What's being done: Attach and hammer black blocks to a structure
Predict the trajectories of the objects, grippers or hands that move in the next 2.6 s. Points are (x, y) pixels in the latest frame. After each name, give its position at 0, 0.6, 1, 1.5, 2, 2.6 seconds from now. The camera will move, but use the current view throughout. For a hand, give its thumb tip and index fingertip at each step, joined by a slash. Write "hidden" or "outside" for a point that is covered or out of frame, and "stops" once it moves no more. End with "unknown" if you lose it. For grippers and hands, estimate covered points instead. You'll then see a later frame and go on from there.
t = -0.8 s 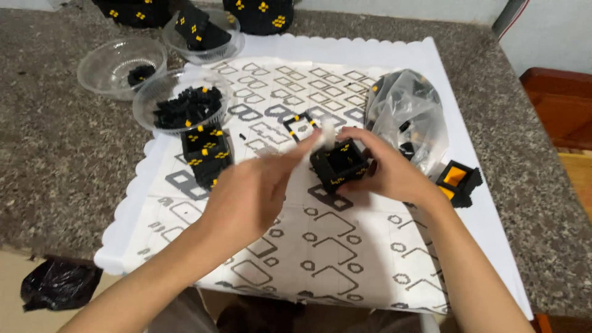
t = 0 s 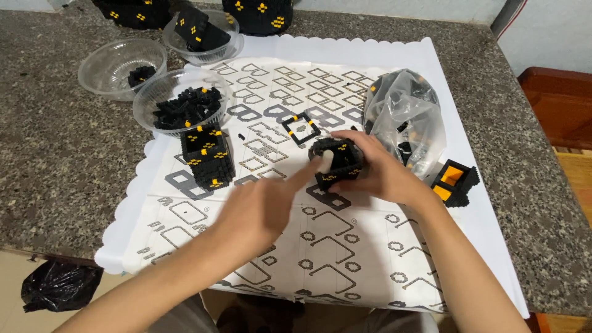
small white plastic hammer: (325, 162) (329, 156) (336, 149) (328, 138) (326, 143) (316, 119)
left hand: (256, 205)/(317, 156) (285, 190)/(328, 149) (272, 199)/(328, 143) (274, 195)/(316, 136) (298, 167)/(314, 135) (291, 152)/(304, 120)

